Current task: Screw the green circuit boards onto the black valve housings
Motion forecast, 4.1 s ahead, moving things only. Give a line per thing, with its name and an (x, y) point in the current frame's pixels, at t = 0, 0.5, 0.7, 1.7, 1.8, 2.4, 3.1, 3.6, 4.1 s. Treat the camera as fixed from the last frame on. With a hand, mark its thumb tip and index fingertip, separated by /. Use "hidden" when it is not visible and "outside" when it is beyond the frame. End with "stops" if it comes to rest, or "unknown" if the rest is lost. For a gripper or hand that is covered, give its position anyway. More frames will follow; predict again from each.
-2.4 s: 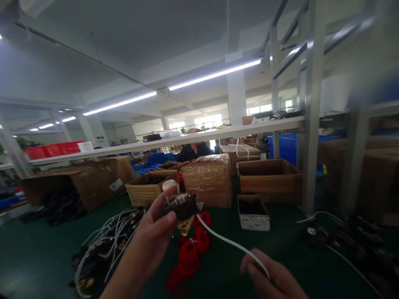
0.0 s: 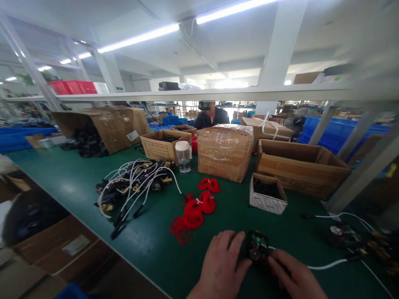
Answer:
thin red wire: hidden hidden hidden hidden hidden hidden (197, 201) (254, 219) (267, 269)
left hand: (244, 264)/(243, 235) (187, 236)/(188, 238) (184, 231)/(186, 237) (190, 228)/(192, 231) (190, 225)/(192, 229) (198, 220)/(198, 222) (202, 195)/(198, 197) (260, 217)/(251, 217) (261, 268)/(260, 267)
right hand: (267, 259)/(268, 272) (272, 255)/(272, 267) (272, 256)/(274, 269) (271, 257)/(270, 269) (271, 257)/(270, 269) (270, 259)/(267, 268) (276, 247)/(273, 253) (260, 223)/(256, 214) (273, 264)/(274, 267)

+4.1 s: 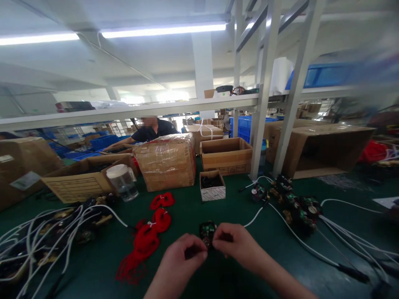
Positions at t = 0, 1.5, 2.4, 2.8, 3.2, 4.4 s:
thin red wire: (209, 249) (207, 225) (206, 225) (206, 225) (207, 225) hidden
left hand: (205, 252)/(205, 252) (200, 225)/(203, 225) (200, 225)/(202, 224) (201, 224)/(202, 226) (200, 225)/(203, 224) (207, 246)/(203, 226)
right hand: (213, 243)/(214, 244) (215, 225)/(214, 228) (214, 223)/(212, 224) (214, 221)/(212, 224) (214, 225)/(211, 223) (218, 252)/(213, 221)

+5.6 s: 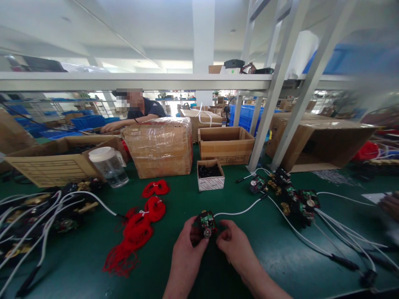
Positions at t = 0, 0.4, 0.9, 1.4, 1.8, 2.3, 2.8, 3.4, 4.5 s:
left hand: (206, 237)/(200, 219) (206, 236)/(200, 218) (204, 236)/(200, 216) (206, 232)/(200, 214) (208, 230)/(201, 214) (207, 232)/(198, 213) (204, 228)/(197, 211) (195, 212)/(196, 206) (201, 234)/(198, 209)
right hand: (219, 240)/(218, 223) (235, 226)/(223, 218) (213, 216)/(213, 216) (218, 230)/(216, 228) (217, 231)/(216, 227) (217, 232)/(216, 228) (218, 236)/(215, 232) (207, 211)/(209, 211) (216, 227)/(206, 212)

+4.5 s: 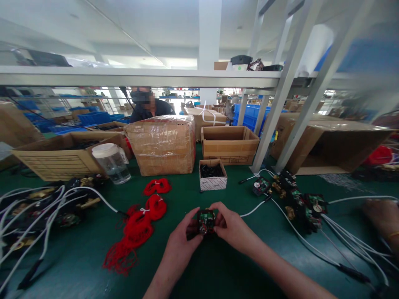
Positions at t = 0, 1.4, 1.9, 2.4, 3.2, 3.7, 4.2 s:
small black plastic clip: hidden hidden hidden hidden (213, 174) (211, 213) hidden
left hand: (202, 235)/(199, 210) (205, 236)/(199, 210) (198, 236)/(199, 212) (200, 236)/(200, 218) (196, 230)/(196, 210) (199, 225)/(203, 213) (204, 240)/(202, 213)
right hand: (218, 229)/(208, 213) (218, 234)/(208, 213) (212, 173)/(212, 171) (202, 166)/(204, 164) (214, 181)/(210, 178) (216, 217)/(208, 214) (223, 231)/(208, 215)

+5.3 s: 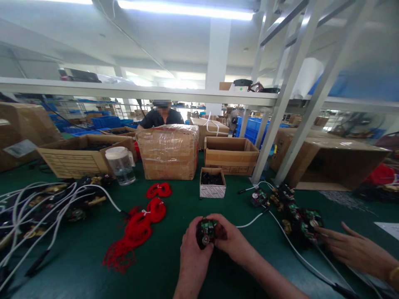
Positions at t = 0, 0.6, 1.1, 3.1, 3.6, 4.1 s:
small black plastic clip: hidden hidden hidden hidden (211, 176) (216, 199)
left hand: (207, 243)/(201, 220) (204, 247)/(199, 217) (204, 244)/(200, 218) (200, 254)/(203, 222) (198, 256)/(203, 222) unknown
right hand: (216, 246)/(206, 221) (219, 232)/(210, 217) (218, 249)/(205, 221) (206, 181)/(207, 179) (206, 175)/(207, 174) (215, 204)/(215, 196)

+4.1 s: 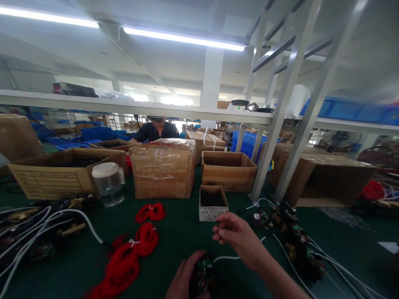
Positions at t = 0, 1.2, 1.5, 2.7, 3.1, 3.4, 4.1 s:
small black plastic clip: (218, 225) (226, 255) (223, 262) (226, 278) (226, 271) (223, 272) (213, 273)
right hand: (218, 232)/(217, 221) (228, 259)/(223, 244) (224, 270)/(222, 257) (228, 280)/(229, 274) (227, 269)/(224, 272) (224, 267)/(223, 272) (216, 273)/(215, 277)

